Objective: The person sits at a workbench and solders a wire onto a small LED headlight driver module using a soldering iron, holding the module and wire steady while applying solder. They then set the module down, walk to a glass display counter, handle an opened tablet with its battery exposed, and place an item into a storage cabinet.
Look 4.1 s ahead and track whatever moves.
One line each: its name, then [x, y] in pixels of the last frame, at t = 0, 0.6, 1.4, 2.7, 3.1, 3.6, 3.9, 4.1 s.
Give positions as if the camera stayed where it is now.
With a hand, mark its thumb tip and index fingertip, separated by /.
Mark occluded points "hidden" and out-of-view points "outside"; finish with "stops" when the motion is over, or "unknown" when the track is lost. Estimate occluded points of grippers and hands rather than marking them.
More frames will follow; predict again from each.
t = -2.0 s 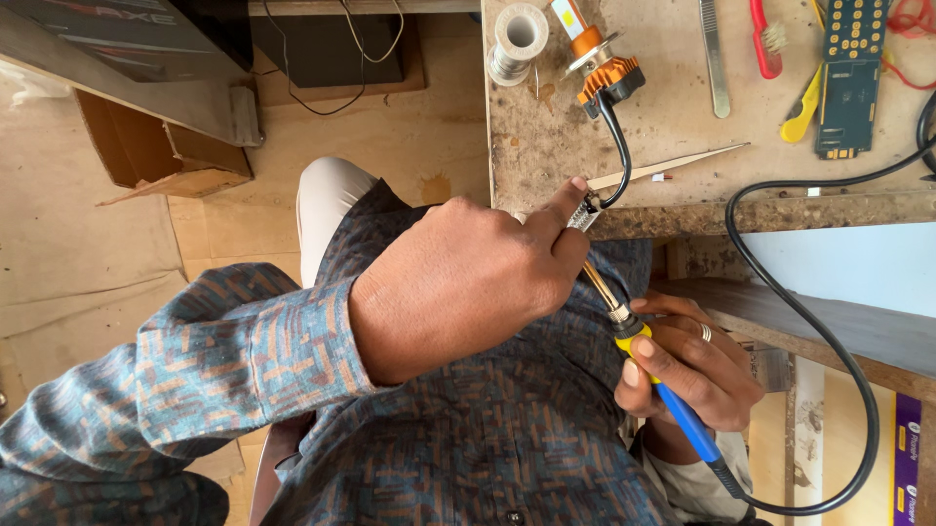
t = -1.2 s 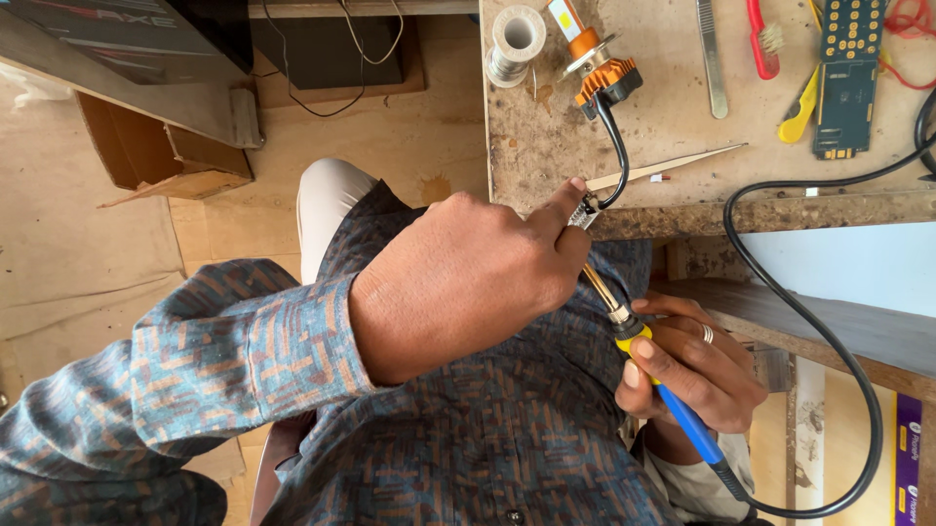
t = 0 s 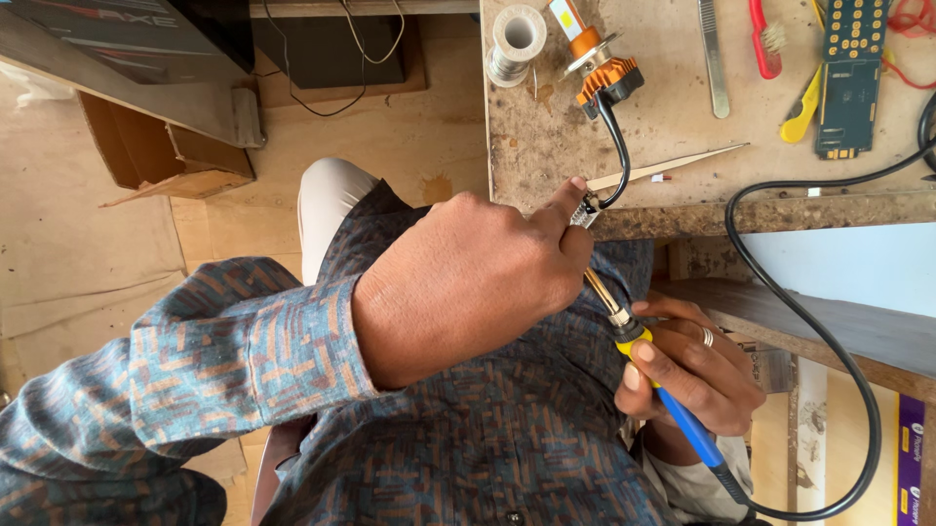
blue and yellow soldering iron: [639, 346] [639, 346] [686, 368] [757, 326] [683, 197] [701, 201] [710, 198] [711, 197]
LED headlight bulb with wired driver module: [584, 215] [583, 212] [585, 213] [575, 196] [556, 189] [563, 184] stops
left hand: [537, 264]/[541, 232] [536, 263]/[537, 235] [536, 262]/[541, 234] [513, 244]/[512, 227] [505, 257]/[511, 226] [510, 261]/[505, 231] [519, 243]/[497, 226] [518, 236]/[496, 223]
right hand: [635, 355]/[639, 342] [633, 357]/[638, 341] [685, 389]/[698, 363] [705, 381]/[753, 340] [588, 217]/[647, 211] [573, 203]/[651, 211] [576, 192]/[679, 213] [573, 191]/[678, 206]

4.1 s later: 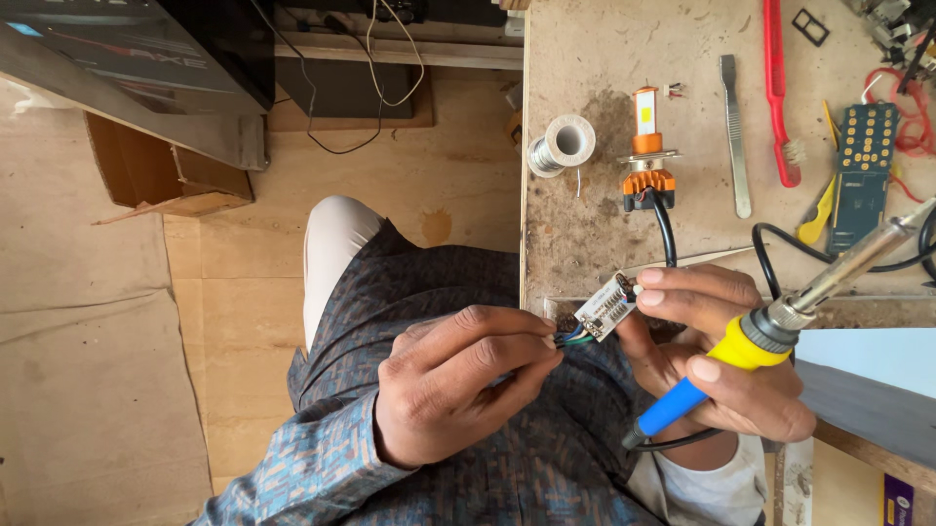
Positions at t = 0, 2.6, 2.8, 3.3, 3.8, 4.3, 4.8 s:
LED headlight bulb with wired driver module: [605, 307] [587, 292] [584, 300] [602, 319] [628, 310] [628, 300] [622, 315]
left hand: [558, 354]/[541, 347] [534, 344]/[539, 322] [538, 355]/[533, 331] [550, 385]/[548, 377] [571, 361]/[561, 333] [575, 347]/[566, 319] [581, 366]/[591, 322]
right hand: [610, 310]/[718, 354] outside [822, 367]/[805, 305] [635, 295]/[608, 293] [668, 308]/[650, 285] [662, 305]/[650, 275] [645, 313]/[636, 279]

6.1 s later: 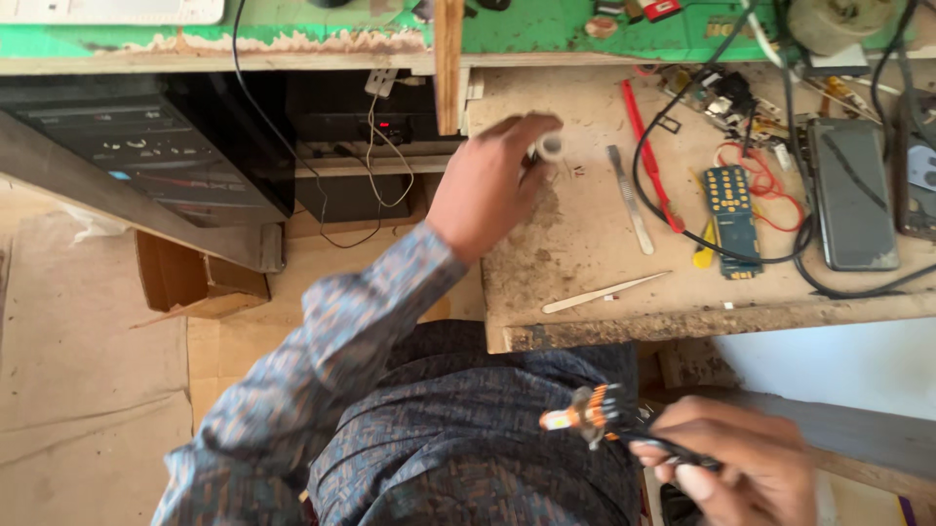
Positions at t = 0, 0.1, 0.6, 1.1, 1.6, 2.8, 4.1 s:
LED headlight bulb with wired driver module: [643, 438] [633, 457] [559, 442] [485, 427] [492, 421] hidden [520, 363]
white spool of solder wire: [546, 148] [560, 126] [546, 142] stops
red toothbrush: [646, 155] [646, 155] [646, 155] [646, 155] [627, 161] hidden [614, 388]
left hand: [552, 169]/[557, 120] [562, 150]/[567, 98] [536, 418]/[552, 382] [478, 439]/[483, 475] [475, 433]/[468, 470] unknown
right hand: [683, 459]/[651, 445] [659, 476]/[633, 461] [535, 469]/[511, 433] [485, 454]/[469, 392] [647, 219]/[673, 218] outside [648, 393]/[619, 371]

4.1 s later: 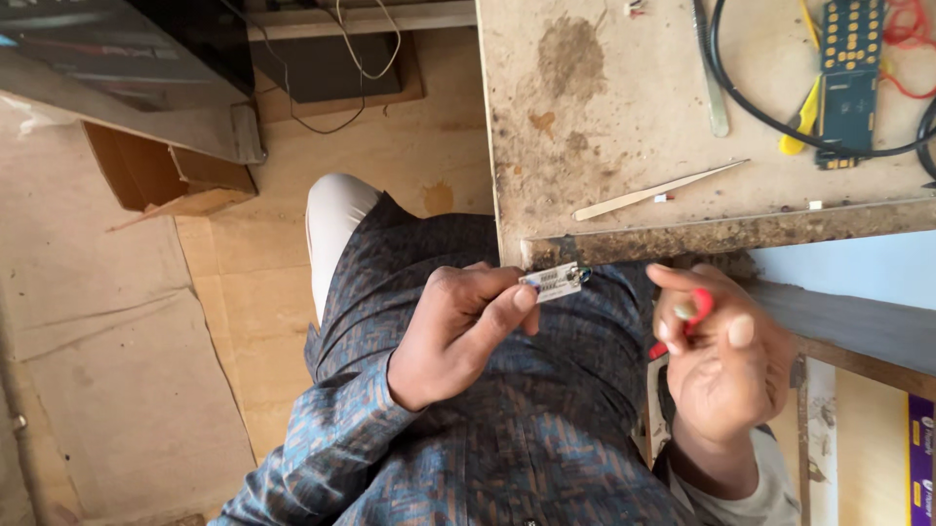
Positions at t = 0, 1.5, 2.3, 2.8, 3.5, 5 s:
LED headlight bulb with wired driver module: [553, 282] [551, 254] [554, 244] stops
red toothbrush: [687, 319] [790, 215] [691, 377] [664, 316] [565, 239] [585, 229]
left hand: [527, 288]/[524, 328] [537, 283]/[522, 241] [548, 272]/[534, 241] [547, 274]/[535, 247] [546, 278]/[528, 256] [548, 276]/[528, 254]
right hand: [733, 322]/[689, 290] [701, 235]/[660, 208] [773, 367]/[678, 385] [651, 342]/[669, 301] [599, 303]/[591, 253] [612, 287]/[604, 242]

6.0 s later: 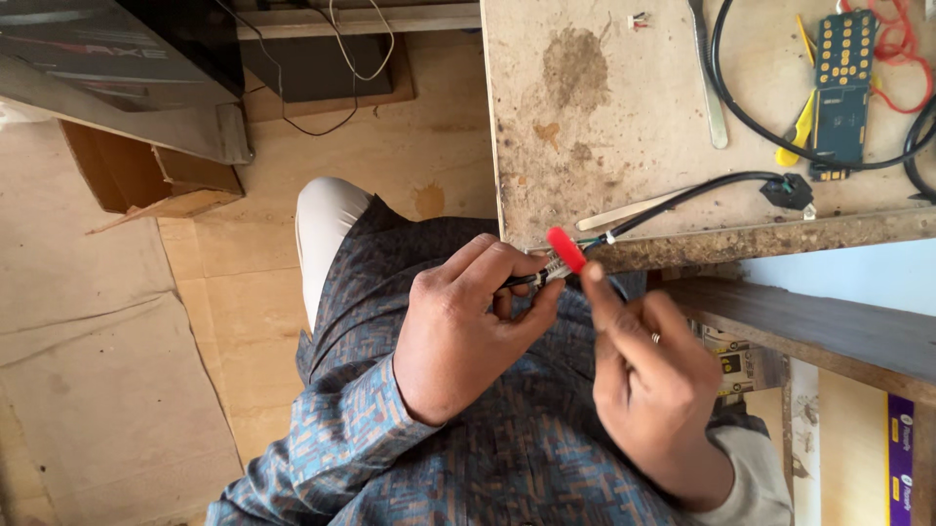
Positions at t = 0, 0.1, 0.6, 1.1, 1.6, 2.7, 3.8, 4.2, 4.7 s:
red toothbrush: [576, 260] [607, 252] [588, 283] [584, 271] [570, 248] [631, 231] [763, 33] stops
left hand: [557, 287]/[538, 268] [558, 287]/[538, 267] [558, 286]/[535, 268] [559, 289]/[538, 271] [555, 290]/[535, 271] [556, 289]/[536, 270] [556, 280]/[549, 243] [556, 277]/[548, 243] [555, 290]/[546, 259]
right hand: [617, 302]/[616, 258] [620, 303]/[618, 260] [611, 316]/[604, 272] [609, 311]/[604, 264] [611, 299]/[603, 253] [661, 283]/[660, 248] [599, 270]/[596, 261] [674, 276]/[683, 260] [654, 265]/[646, 244]

